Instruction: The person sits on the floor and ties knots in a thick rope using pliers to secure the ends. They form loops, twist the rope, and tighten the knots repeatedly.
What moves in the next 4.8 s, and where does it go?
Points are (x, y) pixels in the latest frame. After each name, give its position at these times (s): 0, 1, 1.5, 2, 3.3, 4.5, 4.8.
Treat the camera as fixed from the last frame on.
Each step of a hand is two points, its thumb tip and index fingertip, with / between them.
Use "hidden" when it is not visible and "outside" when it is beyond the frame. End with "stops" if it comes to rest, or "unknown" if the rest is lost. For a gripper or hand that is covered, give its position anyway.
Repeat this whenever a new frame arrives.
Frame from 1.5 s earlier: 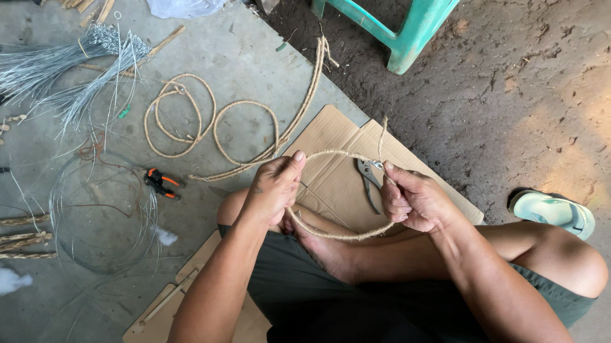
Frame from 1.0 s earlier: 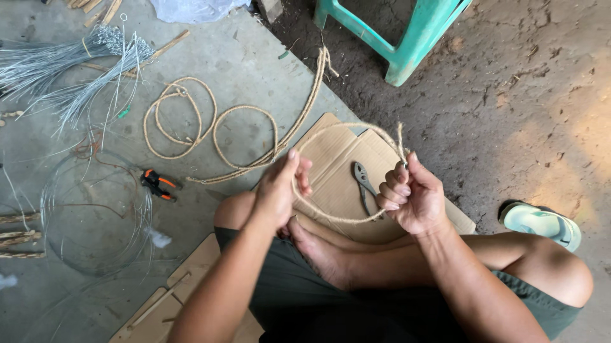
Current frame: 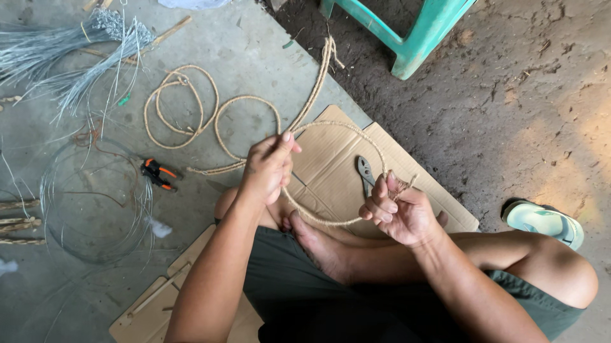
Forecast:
jute rope loop with wire fastening: (334, 173) (346, 150) (342, 158) (338, 155) (355, 154) (362, 171) (382, 165)
left hand: (287, 135)/(294, 153) (289, 152)/(305, 161) (284, 139)/(295, 154) (280, 127)/(288, 145) (286, 150)/(309, 154) (306, 144)/(323, 154) (320, 169)/(335, 188)
right hand: (393, 175)/(385, 195) (411, 160)/(397, 177) (403, 160)/(390, 174) (400, 162)/(386, 180) (413, 152)/(402, 176) (419, 153)/(402, 168) (429, 142)/(424, 144)

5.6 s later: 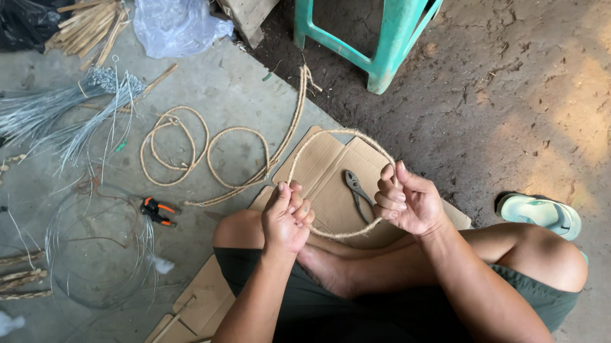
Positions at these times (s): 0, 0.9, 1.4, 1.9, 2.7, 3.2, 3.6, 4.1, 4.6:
jute rope loop with wire fastening: (343, 183) (329, 186) (328, 198) (348, 195) (329, 166) (337, 158) (341, 164) (339, 170) (329, 175)
left hand: (280, 185)/(295, 191) (270, 173)/(282, 184) (276, 173)/(286, 184) (291, 184)/(306, 194) (269, 180)/(286, 195) (292, 195)/(308, 194) (276, 185)/(294, 197) (271, 176)/(291, 191) (264, 175)/(284, 198)
right hand: (403, 162)/(387, 174) (385, 174)/(380, 197) (384, 172)/(377, 198) (386, 168)/(376, 174) (385, 164)/(373, 180) (394, 173)/(371, 177) (403, 173)/(377, 171) (399, 173)/(379, 191) (384, 174)/(365, 197)

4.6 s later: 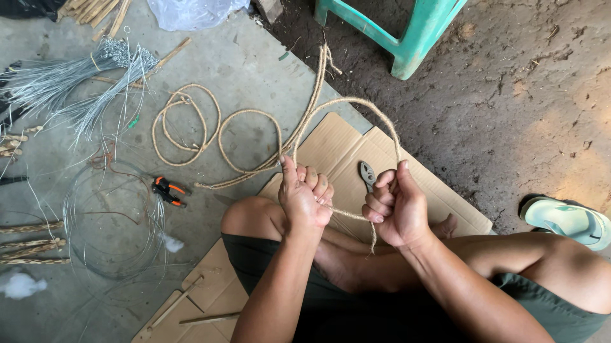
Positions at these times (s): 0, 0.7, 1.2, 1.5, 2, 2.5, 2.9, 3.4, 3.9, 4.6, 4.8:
jute rope loop with wire fastening: (347, 159) (352, 150) (345, 153) (358, 158) (351, 152) (372, 183) (376, 187) (358, 180) (376, 170) (348, 158) (322, 182)
left hand: (279, 155)/(298, 181) (282, 156)/(302, 181) (279, 156)/(299, 178) (277, 145)/(304, 162) (280, 161)/(295, 167) (302, 162)/(325, 166) (312, 174)/(326, 183) (300, 170)/(318, 173) (314, 185)/(334, 195) (292, 155)/(308, 167) (281, 160)/(296, 171)
right hand: (407, 162)/(384, 185) (415, 160)/(399, 180) (406, 166)/(390, 184) (423, 152)/(410, 172) (419, 155)/(394, 156) (427, 151)/(404, 154) (444, 140)/(411, 150) (417, 148)/(404, 152) (447, 151)/(432, 163) (405, 154)/(418, 140) (349, 227)/(350, 215)

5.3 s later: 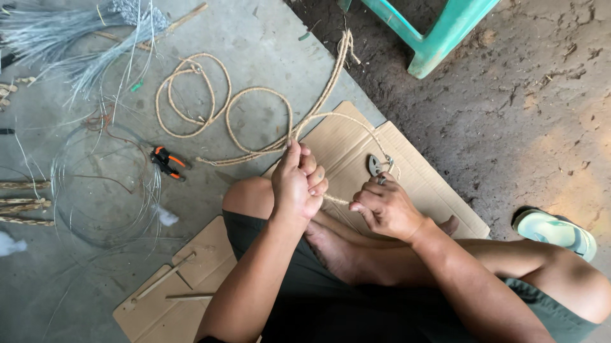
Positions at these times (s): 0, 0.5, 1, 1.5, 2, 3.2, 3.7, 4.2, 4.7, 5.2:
jute rope loop with wire fastening: (341, 158) (346, 154) (349, 151) (365, 164) (391, 137) (383, 158) (370, 158) (386, 161) (386, 168) (403, 161)
left hand: (287, 140)/(303, 153) (289, 136)/(306, 151) (295, 134)/(312, 150) (302, 119)/(332, 130) (323, 147)/(342, 149) (320, 134)/(329, 152) (315, 132)/(321, 150) (323, 146)/(337, 173) (316, 134)/(340, 158) (324, 166)/(342, 207)
right hand: (355, 204)/(359, 205) (357, 201)/(362, 205) (354, 198)/(359, 201) (430, 145)/(414, 150) (466, 131)/(444, 143) (458, 126)/(441, 154) (425, 136)/(414, 160) (432, 132)/(439, 142) (439, 135)/(446, 151) (484, 126)/(474, 157)

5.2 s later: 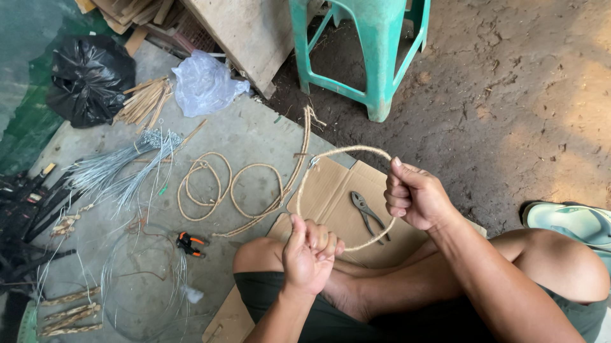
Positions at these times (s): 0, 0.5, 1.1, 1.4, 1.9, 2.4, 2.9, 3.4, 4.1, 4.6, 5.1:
jute rope loop with wire fastening: (348, 198) (338, 205) (331, 205) (334, 205) (332, 218) (335, 184) (337, 205) (336, 210) (327, 197) (321, 195) (343, 166)
left hand: (291, 215)/(311, 244) (277, 209)/(292, 244) (273, 192)/(285, 222) (286, 196)/(301, 191) (294, 193)/(312, 190) (284, 193)/(306, 186) (292, 202)/(305, 215) (293, 202)/(307, 212) (278, 181)/(288, 183) (289, 183)/(297, 176) (293, 183)/(309, 173)
right hand: (399, 160)/(403, 183) (392, 170)/(393, 190) (385, 175)/(381, 190) (386, 177)/(377, 186) (377, 182)/(365, 179) (388, 170)/(378, 165) (383, 165)/(376, 179) (378, 172)/(376, 192) (381, 173)/(370, 181) (373, 174)/(366, 167) (393, 155)/(385, 157)

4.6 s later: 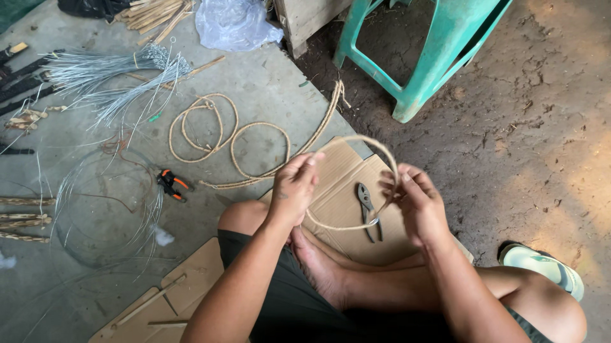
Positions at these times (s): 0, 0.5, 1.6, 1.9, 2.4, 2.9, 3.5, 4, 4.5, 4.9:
jute rope loop with wire fastening: (349, 183) (380, 160) (323, 143) (220, 130) (253, 155) (266, 151) (209, 138) stops
jute rope loop: (261, 151) (261, 151) (261, 151) (261, 151) (261, 151) (261, 145) (202, 143) stops
length of jute rope with wire ends: (303, 150) (303, 150) (303, 150) (303, 150) (303, 150) (303, 150) (303, 150) (294, 165) (356, 179) (400, 196)
left hand: (314, 161)/(323, 156) (318, 162)/(335, 157) (311, 183)/(318, 182) (220, 159)/(228, 156) (251, 178)/(255, 182) (251, 167)/(253, 168) (197, 171)/(191, 179) (249, 201)/(251, 196) (288, 201)/(295, 189) (290, 190)/(297, 184)
right hand: (405, 176)/(398, 168) (429, 163)/(420, 163) (413, 177)/(406, 168) (403, 183)/(396, 180) (379, 190)/(377, 187) (376, 199)/(375, 193) (374, 204)/(374, 198) (363, 209)/(367, 202) (446, 163)/(418, 164) (510, 166)/(510, 157)

